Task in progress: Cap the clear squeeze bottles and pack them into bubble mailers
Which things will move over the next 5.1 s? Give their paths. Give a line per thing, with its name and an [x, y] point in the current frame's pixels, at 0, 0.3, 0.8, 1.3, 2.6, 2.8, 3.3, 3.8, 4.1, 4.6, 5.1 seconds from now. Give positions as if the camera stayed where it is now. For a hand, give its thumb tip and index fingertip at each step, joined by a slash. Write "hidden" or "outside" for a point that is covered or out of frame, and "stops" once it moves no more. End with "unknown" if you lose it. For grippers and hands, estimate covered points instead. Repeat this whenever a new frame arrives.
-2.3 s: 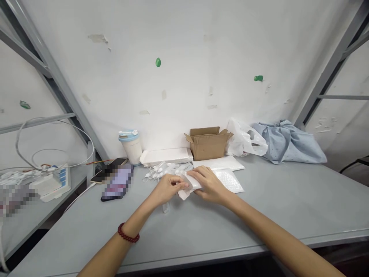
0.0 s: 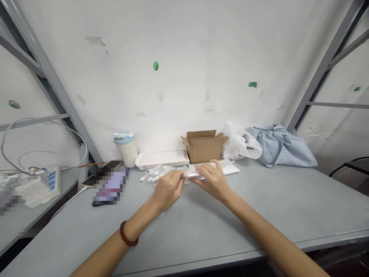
white bubble mailer: [205, 169] [216, 149] [217, 167] stops
white bubble mailer: [163, 158] [163, 158] [163, 158] [163, 158] [163, 158] [163, 158] [163, 158] [164, 157] [164, 158] [164, 157] [171, 163]
left hand: [183, 177]/[186, 177] [196, 157]/[197, 159] [194, 166]/[194, 168] [167, 163]/[168, 161] [179, 162]/[181, 162] [191, 159]/[190, 165] [199, 168]/[196, 168] [176, 161]/[175, 159] [170, 159]/[172, 159] [166, 158]/[169, 157] [187, 178]/[193, 174]
right hand: [192, 177]/[193, 167] [205, 167]/[207, 149] [207, 175]/[206, 162] [199, 174]/[201, 161] [210, 170]/[203, 160] [210, 168]/[204, 159] [208, 169]/[199, 162] [207, 172]/[197, 166] [202, 177]/[199, 163] [200, 176]/[201, 155] [197, 176]/[192, 164]

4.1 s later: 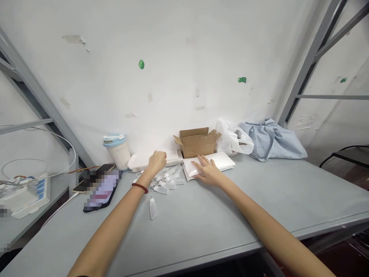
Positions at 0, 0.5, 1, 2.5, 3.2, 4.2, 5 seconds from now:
white bubble mailer: [155, 159] [155, 159] [157, 165] [197, 183] [195, 193] [202, 191] [205, 188]
clear squeeze bottle: [153, 209] [153, 209] [153, 209] [153, 209] [153, 208] [173, 180] hidden
left hand: [163, 160]/[165, 159] [158, 159]/[162, 158] [179, 179]/[185, 173] [170, 180]/[164, 188] [159, 197]/[151, 203] [171, 176]/[174, 177] [153, 175]/[152, 178]
right hand: [195, 176]/[192, 162] [192, 175]/[194, 154] [189, 175]/[183, 164] [184, 189]/[176, 171] [184, 189]/[179, 173] [183, 188]/[181, 174] [186, 184]/[184, 172]

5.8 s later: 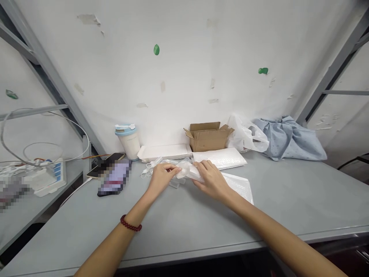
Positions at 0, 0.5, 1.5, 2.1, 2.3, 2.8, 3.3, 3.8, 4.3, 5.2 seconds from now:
white bubble mailer: [221, 183] [221, 184] [223, 176] [224, 180] [222, 185] [216, 186] [209, 180] [215, 183] [218, 178] [223, 152]
clear squeeze bottle: hidden hidden hidden [170, 164] [182, 172] hidden hidden hidden hidden hidden
left hand: [181, 168]/[181, 172] [180, 165]/[184, 167] [172, 171]/[172, 172] [173, 162]/[173, 166] [184, 172]/[186, 175] [183, 183]/[185, 185] [177, 166]/[177, 162] [179, 163]/[181, 171] [186, 175]/[193, 174] [194, 155]/[194, 158]
right hand: [196, 179]/[193, 167] [195, 179]/[192, 169] [199, 169]/[200, 159] [196, 177]/[195, 166] [194, 183]/[190, 170] [190, 190]/[184, 170] [196, 181]/[189, 164] [194, 179]/[187, 173] [200, 173]/[197, 176] [219, 161]/[217, 159]

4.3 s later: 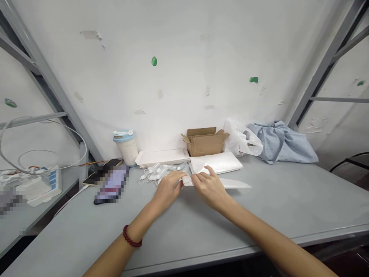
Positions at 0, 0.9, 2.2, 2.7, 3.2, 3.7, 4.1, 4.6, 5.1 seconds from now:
white bubble mailer: [213, 182] [218, 156] stops
white bubble mailer: [163, 156] [163, 156] [162, 149] [165, 162] [175, 163] [203, 177] [211, 186] [212, 187] [211, 193]
left hand: [183, 180]/[190, 179] [191, 160]/[191, 163] [162, 152]/[166, 150] [171, 174]/[177, 166] [151, 165]/[153, 160] [171, 181]/[175, 168] [180, 178]/[182, 181] [149, 167]/[149, 167] [148, 173]/[150, 174]
right hand: [197, 177]/[194, 181] [216, 165]/[213, 163] [204, 165]/[203, 161] [196, 175]/[188, 170] [201, 171]/[191, 168] [193, 192]/[183, 166] [190, 194]/[182, 170] [193, 187]/[186, 178] [191, 195]/[187, 184]

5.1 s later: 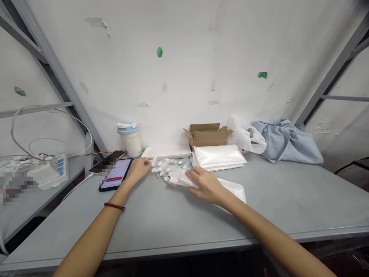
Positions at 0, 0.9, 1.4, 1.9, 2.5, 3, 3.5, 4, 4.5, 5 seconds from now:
white bubble mailer: [211, 186] [213, 192] [219, 184] [219, 184] [218, 189] [216, 192] [216, 193] [215, 193] [215, 193] [217, 185]
clear squeeze bottle: [152, 165] [178, 174] hidden hidden hidden hidden hidden hidden hidden hidden
clear squeeze bottle: hidden hidden hidden hidden [174, 168] [163, 162] [172, 165] [171, 169] [177, 175] hidden
left hand: [151, 165]/[152, 166] [178, 176]/[182, 176] [185, 173]/[187, 168] [185, 180]/[184, 171] [172, 169]/[174, 166] [163, 156]/[162, 160] [173, 165]/[174, 165] [167, 168]/[168, 169] [171, 174]/[179, 175] [167, 169]/[169, 168]
right hand: [191, 188]/[187, 177] [189, 188]/[187, 176] [201, 165]/[201, 155] [200, 166]/[200, 156] [197, 170]/[197, 161] [193, 178]/[191, 168] [191, 180]/[189, 170] [190, 183]/[187, 172] [190, 183]/[187, 172] [196, 169]/[196, 159]

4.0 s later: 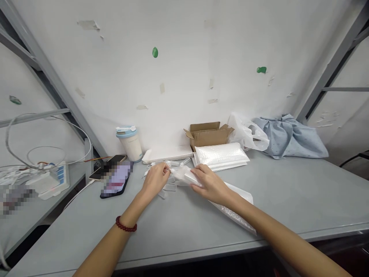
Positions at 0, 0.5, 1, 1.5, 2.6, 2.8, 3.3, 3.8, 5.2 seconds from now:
white bubble mailer: [219, 194] [219, 194] [222, 186] [220, 188] [219, 191] [218, 191] [218, 179] [211, 178] [220, 180]
clear squeeze bottle: [173, 171] [179, 177] hidden hidden hidden hidden hidden hidden hidden
clear squeeze bottle: hidden hidden hidden [164, 165] [179, 172] [180, 174] hidden hidden hidden
clear squeeze bottle: hidden hidden hidden hidden hidden hidden [161, 160] [178, 169] [163, 164]
left hand: [169, 170]/[170, 171] [173, 176]/[182, 177] [169, 172]/[171, 170] [164, 160]/[165, 164] [180, 171]/[180, 176] [182, 174]/[181, 181] [159, 154]/[159, 158] [177, 165]/[176, 175] [165, 155]/[165, 165]
right hand: [193, 185]/[189, 173] [193, 185]/[189, 174] [199, 170]/[198, 159] [196, 176]/[193, 164] [192, 185]/[188, 173] [192, 186]/[188, 173] [200, 173]/[197, 159] [214, 186]/[220, 177] [202, 176]/[194, 166]

